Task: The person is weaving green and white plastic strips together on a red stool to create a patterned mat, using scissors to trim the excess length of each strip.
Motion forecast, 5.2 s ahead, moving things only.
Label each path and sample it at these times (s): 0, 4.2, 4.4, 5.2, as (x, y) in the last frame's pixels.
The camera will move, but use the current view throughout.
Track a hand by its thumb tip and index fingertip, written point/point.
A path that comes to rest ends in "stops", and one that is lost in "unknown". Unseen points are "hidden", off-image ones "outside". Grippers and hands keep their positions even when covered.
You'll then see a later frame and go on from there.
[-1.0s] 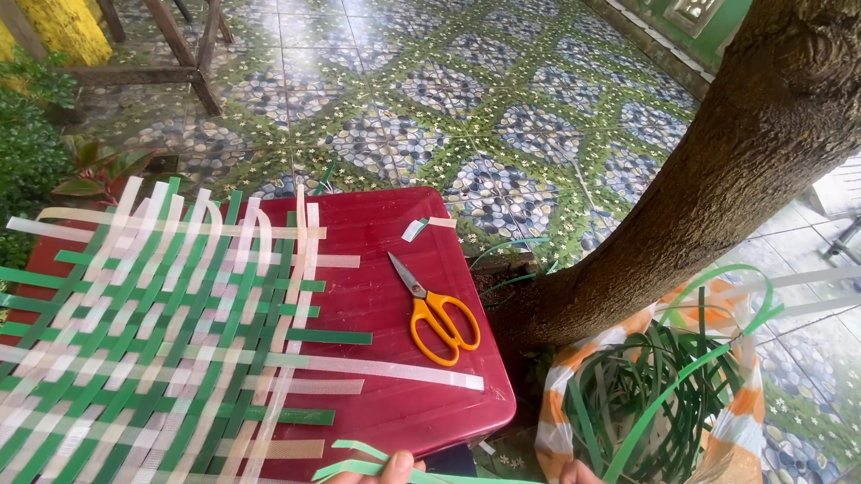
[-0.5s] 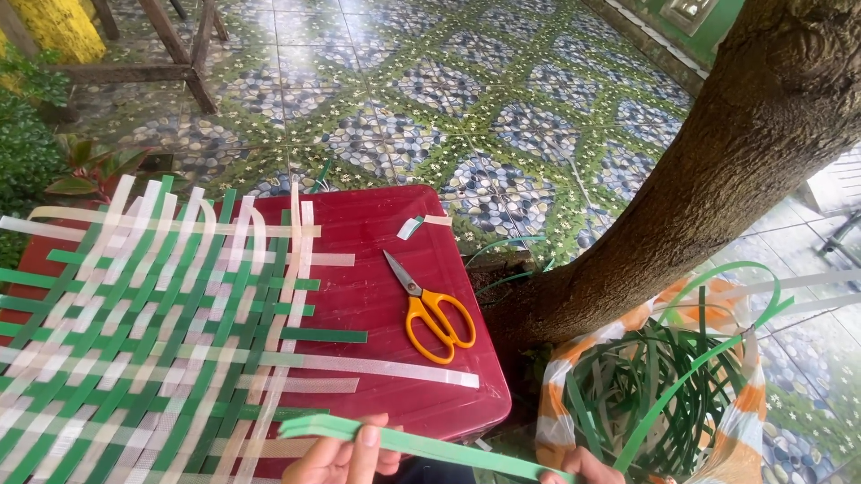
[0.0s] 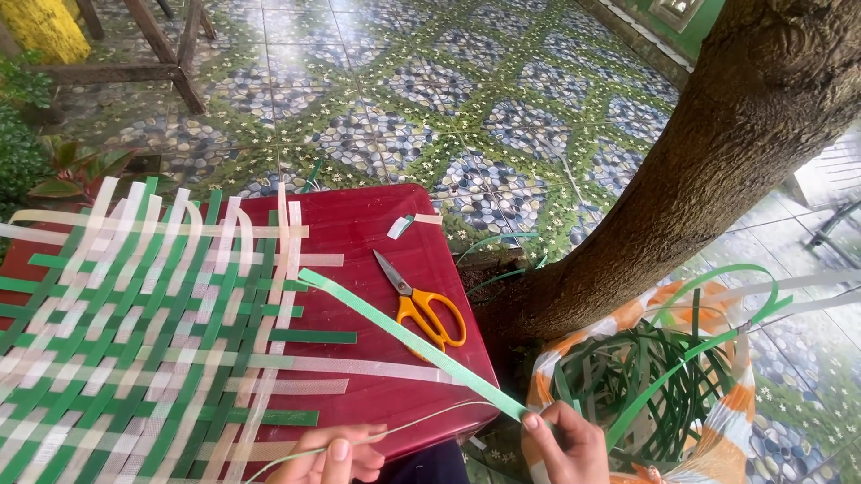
green plastic strip: (451, 367) (543, 334) (500, 363) (438, 458)
right hand: (524, 416)/(532, 439) (543, 350)/(541, 366) (507, 385)/(513, 397) (521, 446)/(510, 470)

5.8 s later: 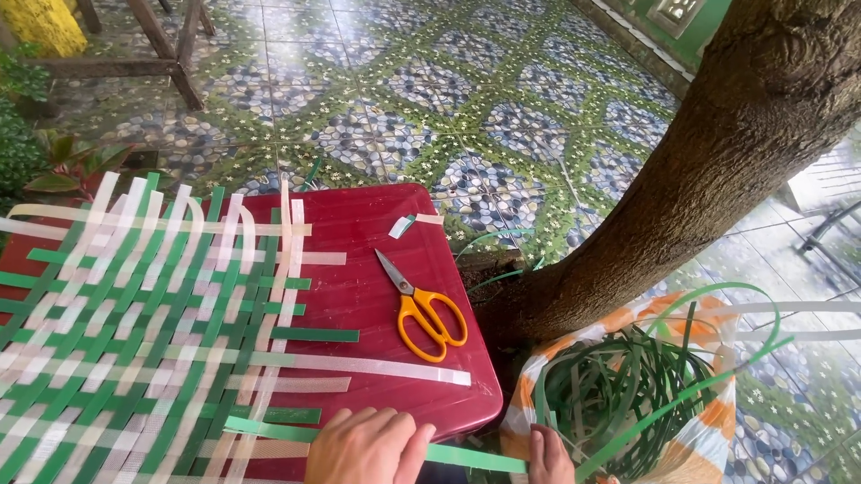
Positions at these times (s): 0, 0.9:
green plastic strip: (430, 453) (411, 438)
left hand: (429, 427)/(400, 453) (409, 408)/(377, 447)
right hand: (536, 431)/(530, 431) (555, 465)/(557, 441)

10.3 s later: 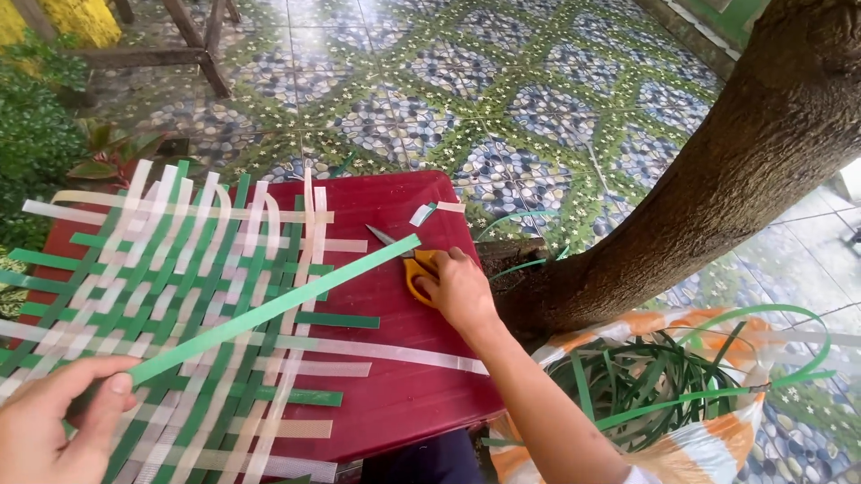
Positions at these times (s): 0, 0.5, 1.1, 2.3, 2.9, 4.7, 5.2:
green and white woven mat: (167, 323) (167, 323) (167, 323) (167, 323) (167, 323) (148, 337) (154, 335)
green plastic strip: (168, 360) (148, 351) (164, 359) (194, 356) (416, 300) hidden hidden
left hand: (126, 376)/(138, 366) (79, 391)/(90, 369) (107, 390)/(113, 370) (142, 375)/(152, 365) (187, 359)/(196, 339) (259, 443)/(226, 393) (256, 446)/(225, 398)
right hand: (423, 279)/(436, 264) (412, 468)/(410, 448) outside (374, 483)/(368, 431) (530, 299)/(503, 296) unknown

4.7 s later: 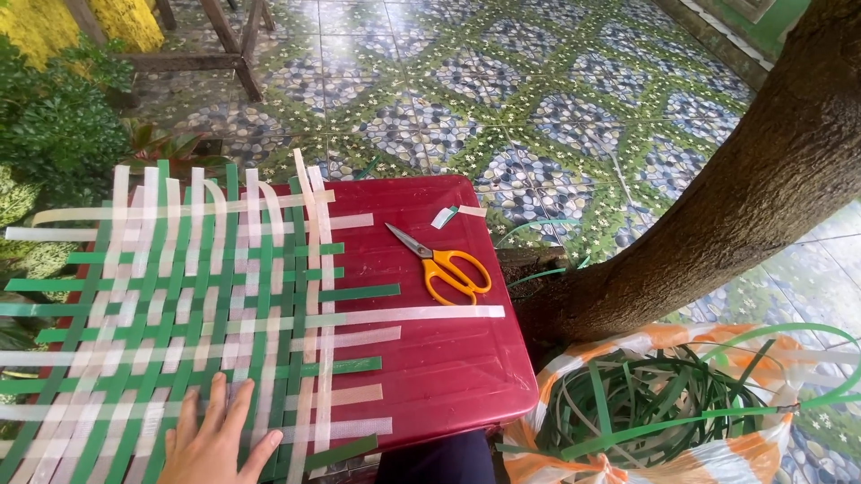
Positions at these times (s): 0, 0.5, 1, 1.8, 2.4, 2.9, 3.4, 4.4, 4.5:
green and white woven mat: (182, 323) (187, 322) (195, 319) (193, 344) (193, 337) stops
green plastic strip: hidden hidden (480, 365) (536, 373) (478, 411) (475, 421) (470, 424) (538, 368) (528, 358)
left hand: (280, 431)/(250, 381) (277, 434)/(249, 386) (276, 439)/(250, 386) (263, 472)/(248, 402) (312, 423)/(291, 444) (375, 449)/(388, 418) (388, 426)/(381, 437) (144, 245)/(142, 237) unknown

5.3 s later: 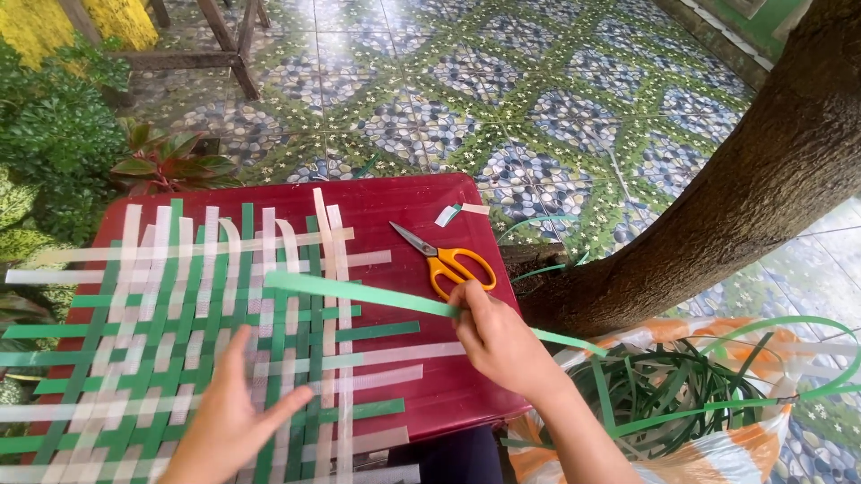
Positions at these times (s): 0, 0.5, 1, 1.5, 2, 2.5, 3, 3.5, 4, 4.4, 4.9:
green and white woven mat: (191, 354) (194, 360) (192, 367) (185, 373) (192, 365) (192, 365) (194, 363) stops
green plastic strip: (451, 311) (481, 324) (533, 325) (525, 330) (517, 329) (543, 335) (544, 346) (535, 356) (518, 336) (516, 355) (512, 350)
left hand: (314, 393)/(249, 325) (282, 456)/(255, 347) (285, 469)/(273, 344) (358, 414)/(329, 347) (339, 369)/(336, 364) (356, 329)/(343, 352) (359, 382)/(327, 379) (360, 368)/(316, 379) (349, 370)/(319, 360) (309, 395)/(295, 349) (305, 397)/(299, 328)
right hand: (460, 314)/(456, 315) (425, 308)/(463, 330) (450, 329)/(499, 339) (449, 338)/(473, 342) (457, 336)/(478, 343) (378, 327)/(408, 346) (362, 350)/(384, 363) (360, 347)/(381, 373) (352, 349)/(374, 371) (351, 349)/(375, 365) (355, 354)/(360, 340)

